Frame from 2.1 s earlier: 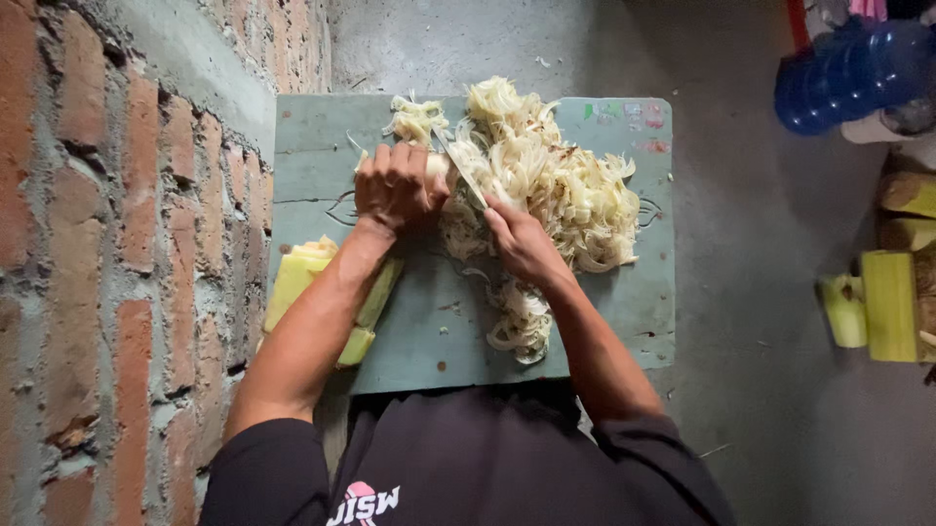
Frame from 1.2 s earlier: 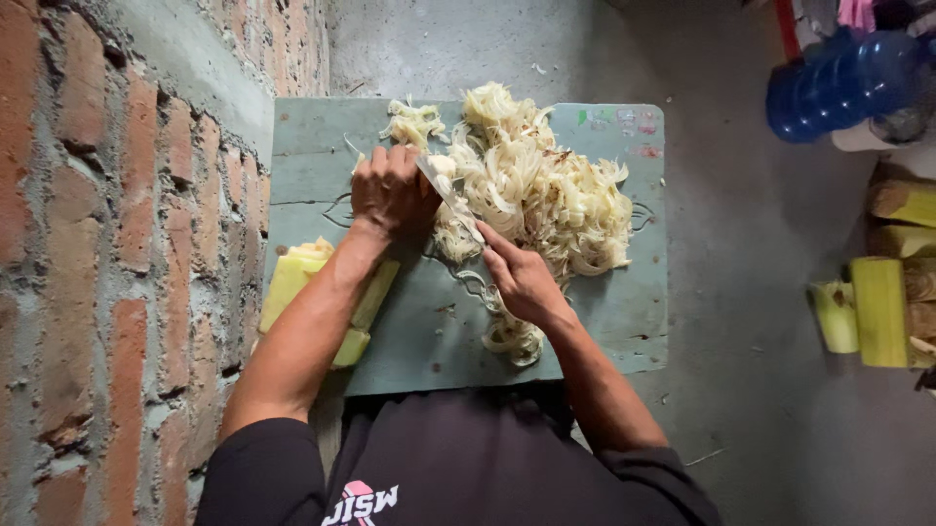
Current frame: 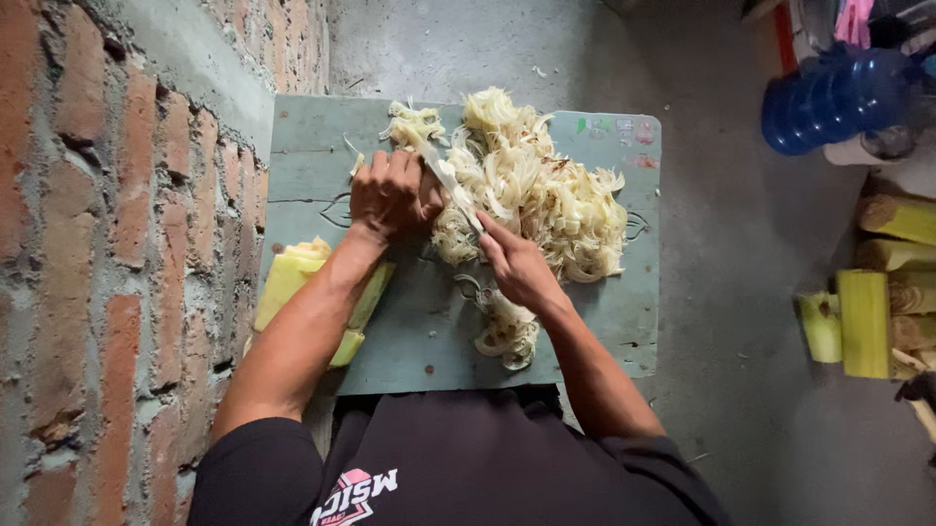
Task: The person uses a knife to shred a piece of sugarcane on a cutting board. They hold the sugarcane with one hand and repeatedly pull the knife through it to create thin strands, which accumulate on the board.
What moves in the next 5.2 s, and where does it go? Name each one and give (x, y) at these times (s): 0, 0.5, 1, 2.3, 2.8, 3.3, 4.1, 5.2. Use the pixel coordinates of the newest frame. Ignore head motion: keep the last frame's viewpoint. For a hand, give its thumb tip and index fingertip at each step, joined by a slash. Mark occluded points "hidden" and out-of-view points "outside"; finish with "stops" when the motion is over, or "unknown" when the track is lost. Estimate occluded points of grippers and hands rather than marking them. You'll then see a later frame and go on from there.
kitchen knife: (455, 191) (467, 197) (495, 198) (468, 207) (474, 209) (484, 212) (486, 199) (478, 187)
pale peeled sugarcane piece: (424, 172) (424, 174) (436, 176) (450, 178) stops
left hand: (430, 185)/(413, 162) (435, 189)/(418, 160) (440, 186)/(422, 162) (462, 183)/(436, 170) (457, 180)/(438, 166) (449, 186)/(433, 168) (457, 193)/(437, 168) (456, 184)/(433, 166)
right hand: (483, 237)/(477, 207) (487, 227)/(477, 206) (504, 236)/(493, 233) (490, 260)/(490, 225) (495, 261)/(495, 226) (504, 259)/(501, 229) (500, 226)/(495, 207) (489, 225)/(486, 190)

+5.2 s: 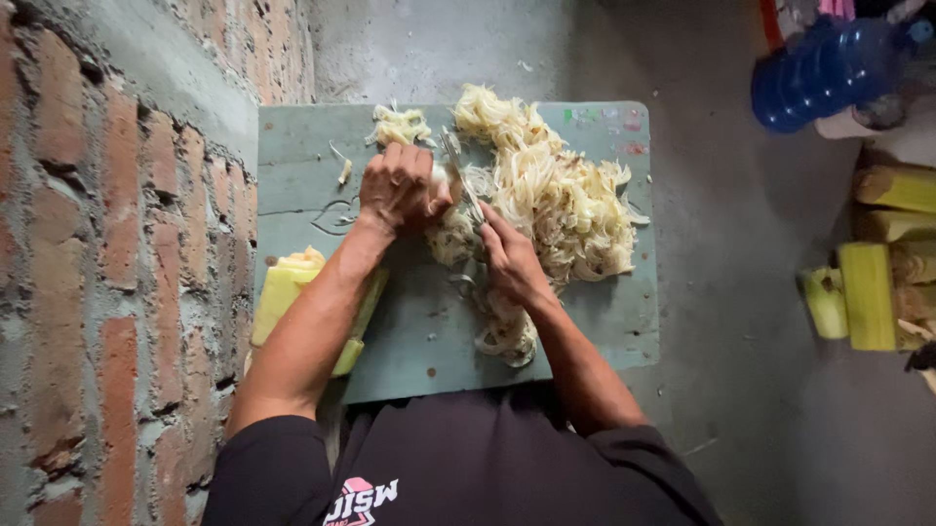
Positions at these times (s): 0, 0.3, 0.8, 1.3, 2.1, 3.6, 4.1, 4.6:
kitchen knife: (467, 186) (464, 214) (459, 204) (466, 206) (465, 191) (486, 190) (474, 205) (470, 173)
pale peeled sugarcane piece: (433, 177) (437, 176) (439, 175) (440, 175) (439, 175) (435, 157) (436, 162) (436, 169)
left hand: (446, 184)/(421, 168) (429, 171)/(422, 166) (444, 175)/(424, 170) (451, 174)/(427, 167) (443, 187)/(421, 172) (441, 185)/(419, 139) (449, 171)/(431, 139) (439, 182)/(435, 148)
right hand: (481, 224)/(475, 189) (488, 268)/(482, 235) (482, 253)/(478, 219) (488, 253)/(484, 221) (484, 228)/(480, 199) (507, 238)/(494, 221) (491, 256)/(489, 222) (489, 217)/(481, 192)

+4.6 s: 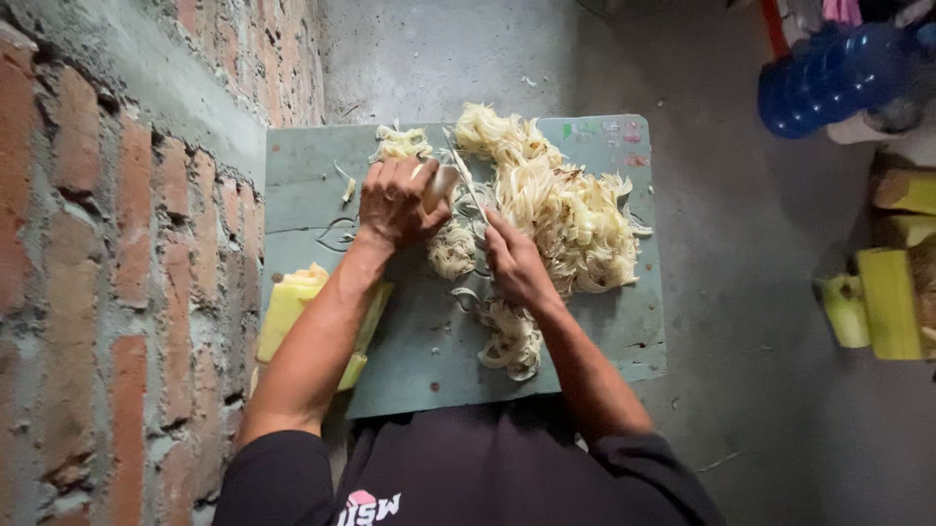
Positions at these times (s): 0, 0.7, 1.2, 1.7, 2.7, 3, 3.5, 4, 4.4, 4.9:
kitchen knife: (469, 186) (469, 211) (475, 211) (477, 205) (468, 204) (466, 184) (467, 221) (457, 203) (466, 209) (467, 192)
left hand: (439, 195)/(435, 162) (439, 179)/(433, 159) (446, 183)/(435, 163) (447, 179)/(433, 162) (438, 177)/(429, 165) (447, 190)/(431, 167) (438, 179)/(424, 163) (434, 179)/(419, 180) (442, 184)/(423, 170) (441, 193)/(424, 173)
right hand: (489, 228)/(482, 204) (492, 264)/(491, 230) (500, 261)/(497, 230) (497, 242)/(491, 212) (493, 249)/(488, 217) (485, 215)/(479, 189) (492, 270)/(489, 237) (485, 250)/(481, 218) (490, 251)/(482, 220) (489, 235)/(484, 210)

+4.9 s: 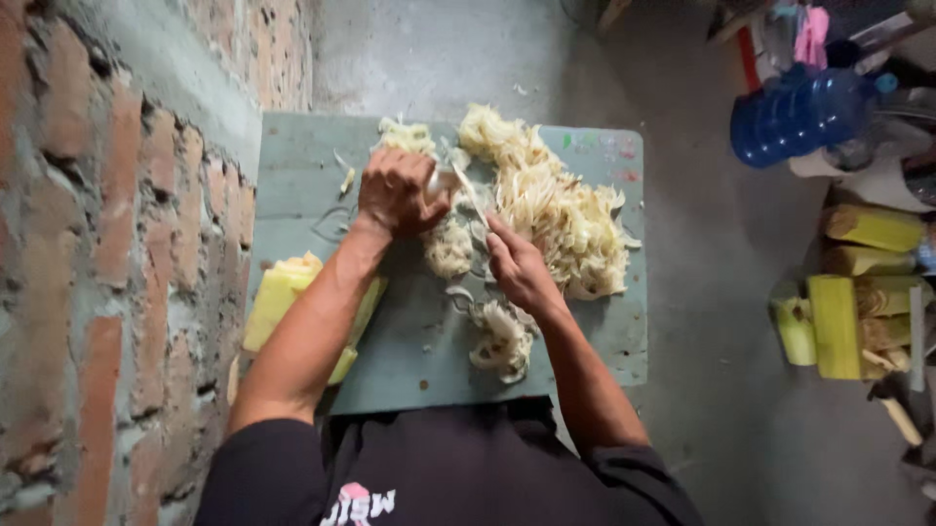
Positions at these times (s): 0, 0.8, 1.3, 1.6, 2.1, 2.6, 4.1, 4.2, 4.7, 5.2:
kitchen knife: (471, 194) (462, 209) (472, 218) (463, 194) (465, 191) (468, 227) (473, 214) (461, 192) (468, 221) (459, 218)
left hand: (445, 193)/(430, 172) (432, 180)/(422, 177) (446, 185)/(429, 169) (445, 189)/(428, 176) (446, 192)/(426, 176) (441, 184)/(427, 174) (449, 198)/(432, 171) (456, 195)/(422, 177) (445, 188)/(430, 163) (431, 175)/(433, 158)
right hand: (491, 239)/(485, 213) (485, 260)/(481, 226) (496, 268)/(492, 236) (485, 236)/(480, 207) (484, 225)/(476, 198) (490, 278)/(486, 243) (490, 253)/(486, 218) (484, 233)/(477, 205) (493, 277)/(487, 245) (484, 274)/(482, 240)

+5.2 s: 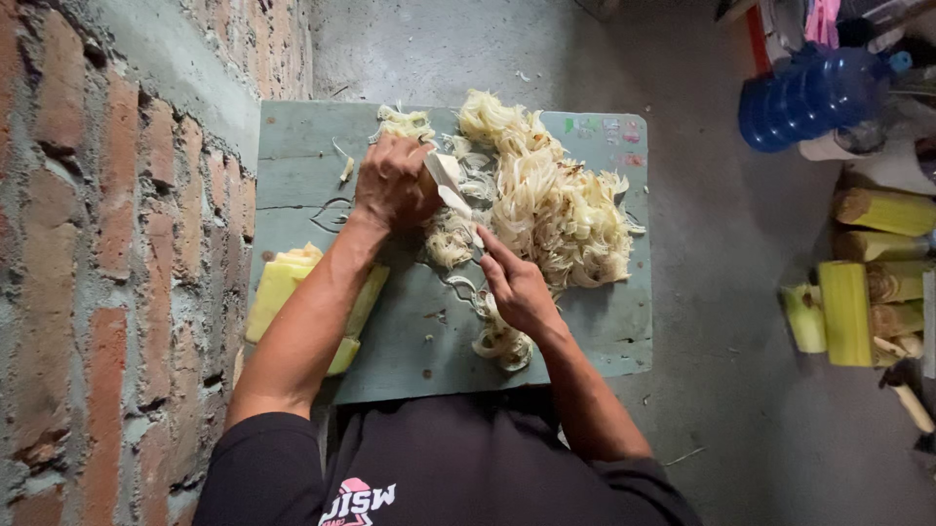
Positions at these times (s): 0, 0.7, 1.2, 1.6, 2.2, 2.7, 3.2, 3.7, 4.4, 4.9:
left hand: (430, 162)/(432, 145) (442, 179)/(424, 161) (455, 190)/(428, 153) (447, 184)/(432, 150) (437, 177)/(426, 152) (422, 168)/(432, 148) (425, 176)/(429, 149) (447, 191)/(430, 151) (443, 185)/(431, 150) (439, 183)/(425, 148)
right hand: (486, 262)/(483, 228) (482, 245)/(481, 210) (490, 263)/(488, 230) (494, 261)/(491, 232) (494, 253)/(488, 223) (484, 270)/(481, 235) (488, 263)/(486, 229) (487, 250)/(485, 219) (491, 244)/(483, 219) (495, 262)/(489, 232)

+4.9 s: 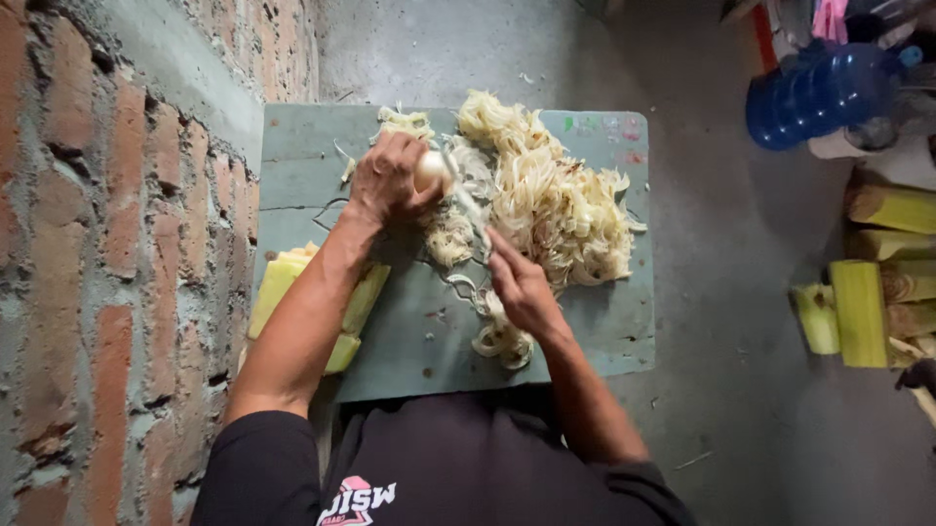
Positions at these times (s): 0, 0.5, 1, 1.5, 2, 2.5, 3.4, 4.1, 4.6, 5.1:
kitchen knife: (472, 209) (457, 214) (458, 203) (457, 192) (458, 180) (471, 191) (459, 219) (456, 209) (462, 213) (454, 191)
right hand: (493, 260)/(487, 230) (480, 267)/(478, 230) (478, 252)/(476, 218) (481, 244)/(480, 212) (477, 222)/(472, 193) (482, 220)/(476, 200) (481, 271)/(479, 236) (479, 260)/(477, 226) (481, 260)/(479, 227) (477, 240)/(475, 207)

